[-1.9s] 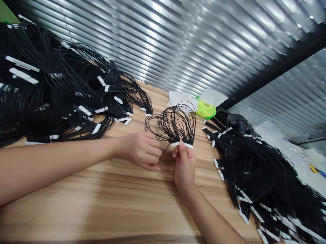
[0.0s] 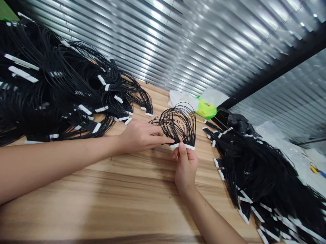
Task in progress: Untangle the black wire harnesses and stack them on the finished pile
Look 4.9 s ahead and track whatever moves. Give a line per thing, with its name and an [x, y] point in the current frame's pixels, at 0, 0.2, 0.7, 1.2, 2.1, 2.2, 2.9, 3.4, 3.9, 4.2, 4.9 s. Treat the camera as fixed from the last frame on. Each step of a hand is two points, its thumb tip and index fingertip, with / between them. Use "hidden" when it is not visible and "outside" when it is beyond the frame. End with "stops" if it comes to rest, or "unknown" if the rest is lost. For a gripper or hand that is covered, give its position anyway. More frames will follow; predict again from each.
left hand: [164, 140]/[172, 140] [165, 140]/[170, 140] [166, 141]/[164, 140] [160, 179]/[151, 164] [162, 143]/[153, 142] [159, 134]/[150, 137] [160, 122]/[148, 127] [159, 128]/[158, 123] [159, 127]/[157, 126] [157, 127]/[154, 125] [163, 137]/[167, 135]
right hand: [182, 142]/[175, 146] [179, 142]/[176, 154] [175, 143]/[171, 149] [180, 141]/[176, 151] [186, 139]/[182, 148] [185, 140]/[181, 149] [182, 141]/[177, 147] [183, 141]/[178, 144] [180, 143]/[175, 143] [181, 144]/[175, 143] [182, 140]/[177, 147]

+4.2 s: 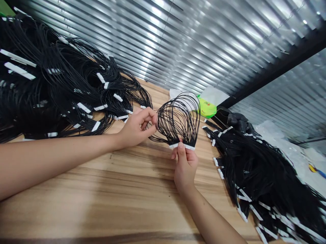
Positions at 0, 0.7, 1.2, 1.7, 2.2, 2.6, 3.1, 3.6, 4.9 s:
left hand: [157, 126]/[154, 124] [163, 135]/[166, 134] [162, 137]/[169, 136] [162, 137]/[169, 138] [166, 139]/[163, 137] [164, 137]/[163, 134] [164, 135]/[162, 133] [165, 157]/[159, 150] [162, 129]/[162, 129]
right hand: [181, 143]/[175, 142] [182, 139]/[176, 146] [179, 141]/[176, 151] [179, 141]/[175, 150] [175, 140]/[171, 147] [176, 140]/[172, 147] [176, 140]/[171, 146] [181, 140]/[175, 147] [180, 141]/[177, 149]

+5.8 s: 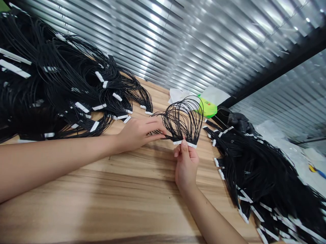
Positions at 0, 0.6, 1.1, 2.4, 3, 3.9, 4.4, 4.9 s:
left hand: [164, 136]/[165, 134] [164, 140]/[168, 136] [162, 137]/[170, 138] [165, 166]/[153, 155] [164, 136]/[162, 135] [160, 134]/[155, 133] [159, 134]/[157, 135] [163, 135]/[170, 138]
right hand: [184, 140]/[180, 150] [184, 141]/[179, 150] [181, 142]/[176, 149] [180, 140]/[175, 151] [183, 141]/[179, 152] [181, 142]/[176, 143] [181, 142]/[177, 151] [182, 141]/[178, 151]

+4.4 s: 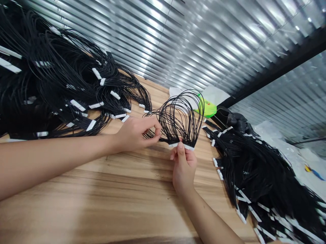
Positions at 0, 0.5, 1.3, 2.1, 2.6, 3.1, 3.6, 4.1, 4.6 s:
black wire harness with white connectors: [179, 119] [179, 121] [176, 122] [179, 121] [180, 120] [179, 120] [172, 121] [175, 120] [180, 120]
left hand: [158, 134]/[156, 135] [162, 135]/[169, 138] [164, 137]/[163, 136] [163, 155]/[157, 152] [162, 132]/[162, 131] [160, 134]/[160, 135] [161, 140]/[155, 141] [162, 141]/[158, 140] [162, 140]/[164, 138]
right hand: [180, 142]/[176, 152] [181, 142]/[177, 151] [176, 142]/[173, 155] [184, 141]/[179, 152] [182, 141]/[177, 147] [180, 143]/[175, 149] [179, 141]/[176, 148] [180, 141]/[176, 146] [181, 141]/[175, 144]

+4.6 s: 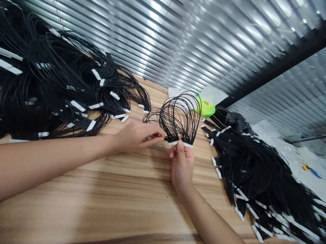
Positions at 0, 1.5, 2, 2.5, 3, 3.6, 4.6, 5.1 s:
black wire harness with white connectors: [178, 119] [173, 120] [172, 120] stops
left hand: [161, 139]/[163, 138] [163, 138]/[162, 137] [158, 177]/[147, 164] [158, 176]/[146, 165] [163, 141]/[169, 137] [162, 136]/[163, 135] [156, 183]/[148, 171] [162, 140]/[168, 137]
right hand: [180, 141]/[174, 143] [176, 142]/[170, 149] [179, 141]/[172, 147] [179, 141]/[173, 145] [177, 142]/[171, 143] [174, 142]/[169, 149] [178, 140]/[173, 149] [177, 140]/[171, 143]

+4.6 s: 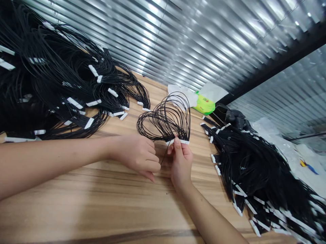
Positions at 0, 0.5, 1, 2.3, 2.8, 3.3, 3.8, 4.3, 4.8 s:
black wire harness with white connectors: [168, 119] [170, 119] [168, 118] [159, 124] [150, 127] [158, 124] [192, 117] [186, 100] [224, 142]
left hand: [156, 181]/[148, 168] [161, 137]/[167, 134] [163, 136]/[161, 132] [158, 137]/[157, 133] [153, 92]/[150, 92] [169, 215]/[175, 209] [158, 128]/[142, 105] [165, 133]/[166, 137] [156, 140]/[144, 147]
right hand: [177, 138]/[173, 147] [177, 138]/[171, 141] [172, 139]/[167, 147] [166, 140]/[163, 149] [165, 142]/[159, 147] unknown

